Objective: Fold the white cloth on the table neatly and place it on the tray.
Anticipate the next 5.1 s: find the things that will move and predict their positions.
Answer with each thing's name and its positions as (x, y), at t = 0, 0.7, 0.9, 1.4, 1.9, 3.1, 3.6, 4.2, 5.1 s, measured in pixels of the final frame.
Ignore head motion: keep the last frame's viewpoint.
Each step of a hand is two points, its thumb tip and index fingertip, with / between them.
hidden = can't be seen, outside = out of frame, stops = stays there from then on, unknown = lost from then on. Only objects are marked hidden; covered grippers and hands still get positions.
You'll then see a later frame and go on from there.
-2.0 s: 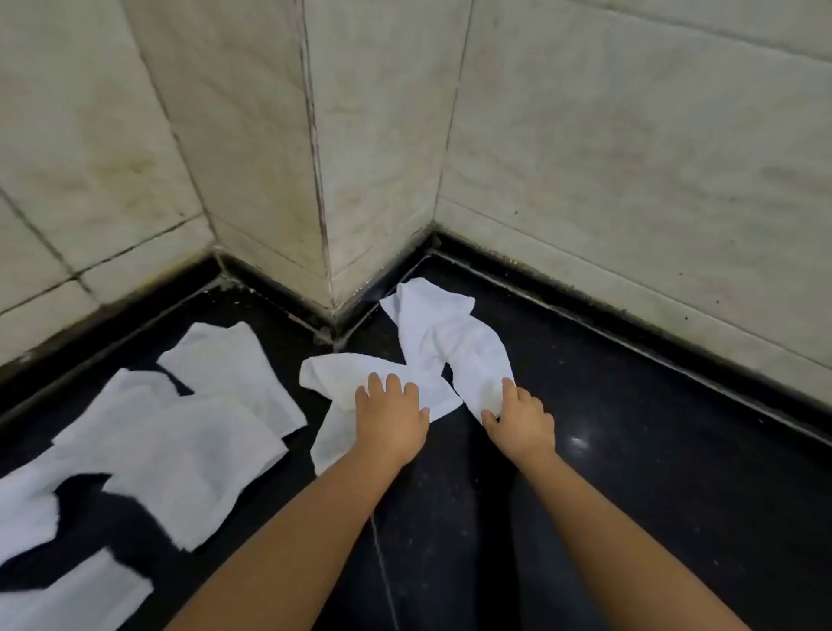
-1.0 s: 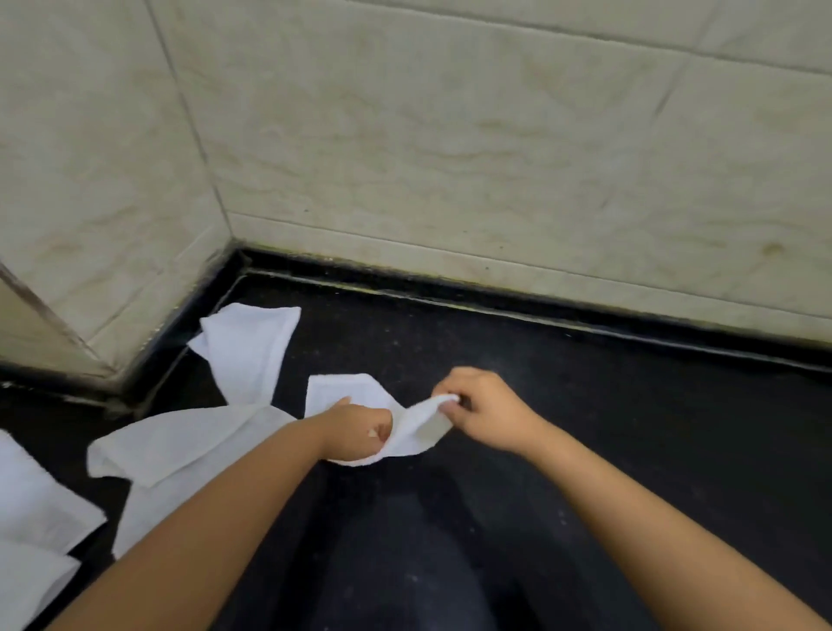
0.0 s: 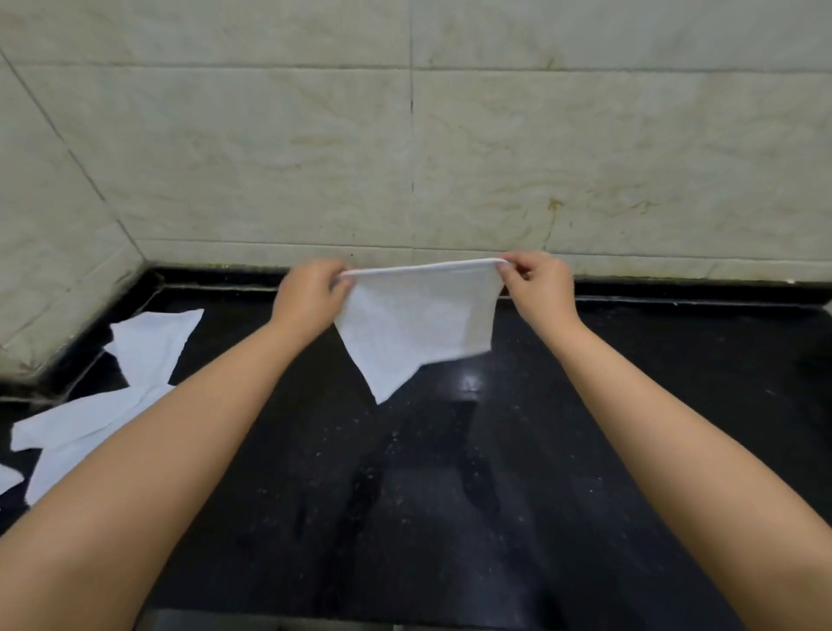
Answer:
white cloth: (416, 319) (433, 500) (438, 489) (437, 491) (447, 453) (455, 483) (462, 485) (414, 460) (414, 467)
left hand: (346, 273)/(346, 276) (361, 476)/(368, 479) (377, 432)/(379, 436) (372, 432)/(376, 438) (379, 399)/(383, 400) (371, 522)/(357, 518) (423, 467)/(414, 430) (356, 438)/(345, 406) (364, 475)/(371, 463)
right hand: (501, 259)/(495, 260) (514, 498)/(512, 503) (521, 464)/(519, 468) (516, 467)/(515, 473) (526, 442)/(511, 438) (558, 613)/(539, 572) (523, 526)/(543, 537) (416, 455)/(418, 459) (418, 525)/(411, 506)

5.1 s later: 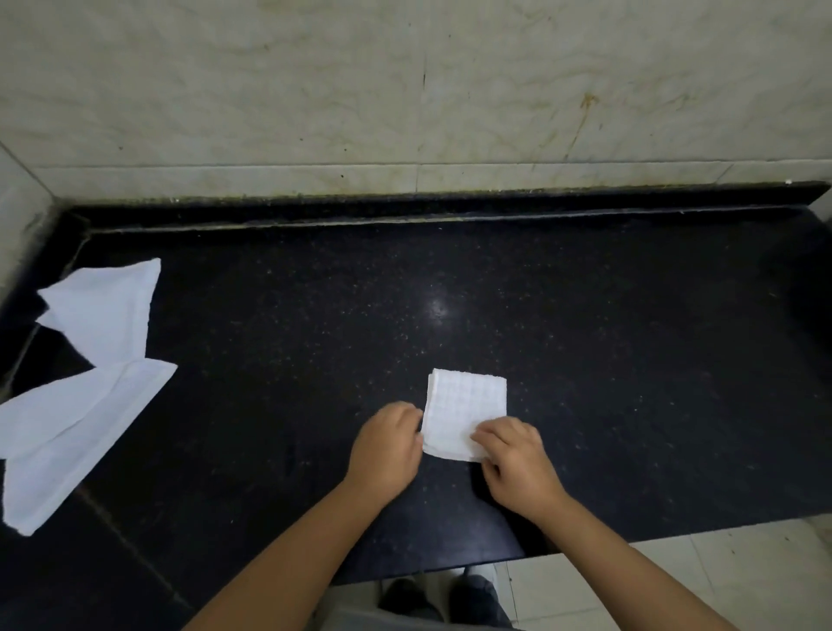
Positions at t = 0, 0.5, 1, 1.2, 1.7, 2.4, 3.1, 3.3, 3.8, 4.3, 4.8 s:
white cloth: (464, 414) (469, 408) (781, 438) outside outside outside outside outside hidden hidden hidden
left hand: (419, 431)/(420, 418) (453, 478)/(444, 457) (801, 415)/(785, 401) outside outside outside outside outside outside unknown
right hand: (485, 472)/(472, 454) (509, 436)/(496, 427) outside outside outside outside outside outside outside outside outside

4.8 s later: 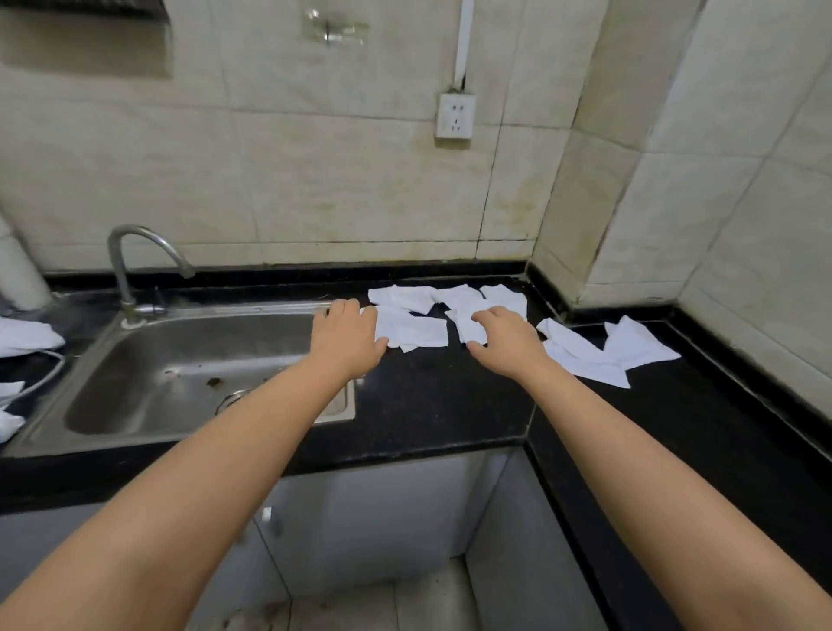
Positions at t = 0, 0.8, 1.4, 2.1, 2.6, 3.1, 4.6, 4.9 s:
white cloth: (408, 330) (397, 329) (422, 315) (767, 413) outside (768, 614) (827, 588) (813, 582)
left hand: (383, 332)/(366, 311) (383, 345)/(380, 344) (394, 282)/(394, 288) (714, 335)/(719, 346) outside (661, 531)/(649, 533) (772, 488)/(772, 494) (713, 503)/(694, 501)
right hand: (470, 340)/(475, 314) (415, 344)/(418, 342) (464, 313)/(460, 318) outside outside outside outside outside

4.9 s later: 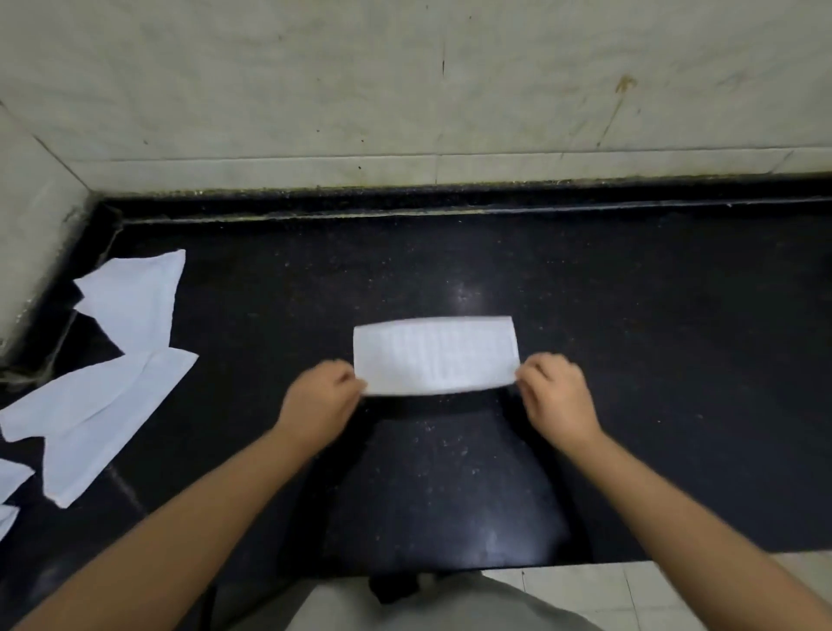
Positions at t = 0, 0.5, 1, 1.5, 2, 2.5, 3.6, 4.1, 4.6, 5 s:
white cloth: (435, 356) (443, 381) (439, 383) (405, 385) (394, 383) (391, 381) (775, 488) outside outside outside
left hand: (357, 395)/(349, 401) (393, 380)/(381, 343) (401, 390)/(378, 352) (356, 390)/(341, 353) (286, 443)/(275, 424) (294, 437)/(284, 413) (747, 471)/(736, 442) outside outside outside
right hand: (530, 390)/(526, 384) (509, 391)/(535, 395) (506, 396)/(519, 395) (443, 369)/(441, 378) (377, 399)/(376, 419) (369, 416)/(380, 410) (826, 516)/(797, 473) outside outside outside

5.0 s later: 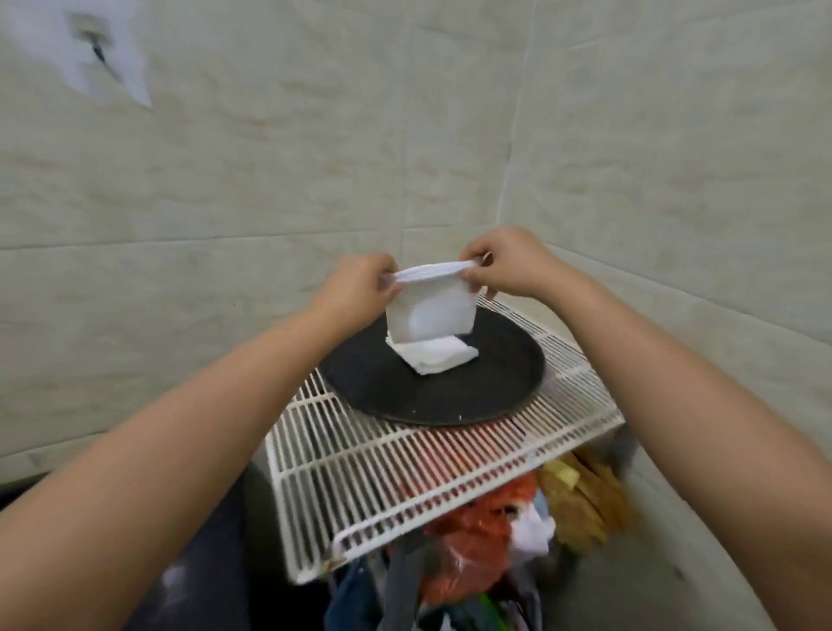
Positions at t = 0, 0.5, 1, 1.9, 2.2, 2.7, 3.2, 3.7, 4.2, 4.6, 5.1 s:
white cloth: (432, 302) (431, 340) (435, 343) hidden hidden hidden hidden hidden hidden hidden hidden
left hand: (396, 277)/(392, 276) (407, 353)/(406, 352) (392, 355)/(374, 346) unknown
right hand: (469, 273)/(459, 276) (466, 334)/(451, 338) (464, 349)/(449, 340) unknown

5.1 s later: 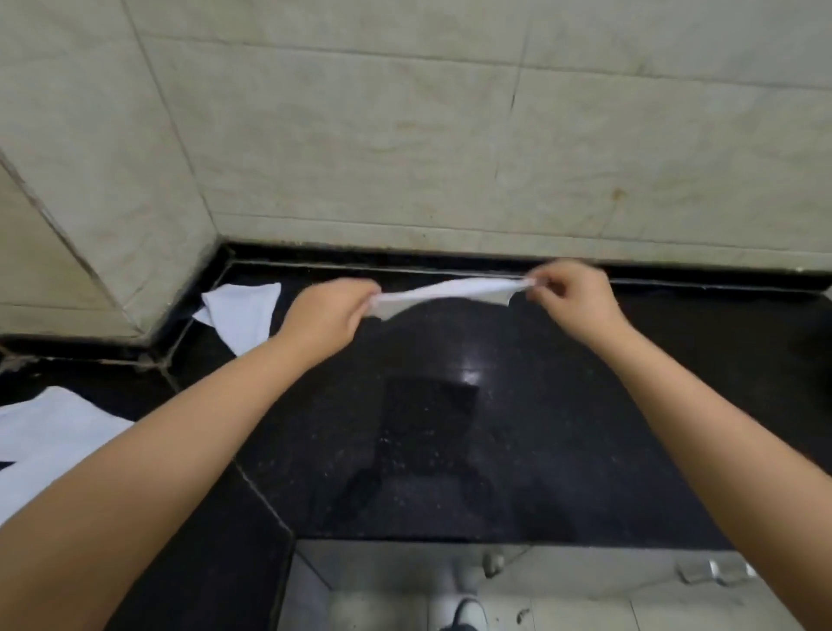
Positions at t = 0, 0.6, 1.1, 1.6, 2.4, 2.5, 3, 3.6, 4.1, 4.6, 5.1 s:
white cloth: (446, 293) (471, 446) (465, 444) (468, 438) (476, 408) (479, 408) (473, 403) (441, 402) (442, 402) (456, 404) (831, 414)
left hand: (370, 295)/(374, 294) (403, 430)/(402, 441) (409, 397)/(405, 403) (410, 400)/(407, 403) (421, 435)/(418, 421) (442, 423)/(434, 396) (447, 404)/(432, 375) (362, 412)/(348, 395) (405, 434)/(408, 423) (425, 451)/(429, 442) (774, 417)/(766, 411)
right hand: (534, 288)/(526, 286) (543, 435)/(542, 440) (530, 410)/(521, 414) (535, 406)/(526, 405) (547, 429)/(558, 430) (539, 431)/(553, 435) (521, 406)/(527, 409) (422, 430)/(422, 435) (472, 461)/(456, 439) (484, 416)/(480, 422) outside

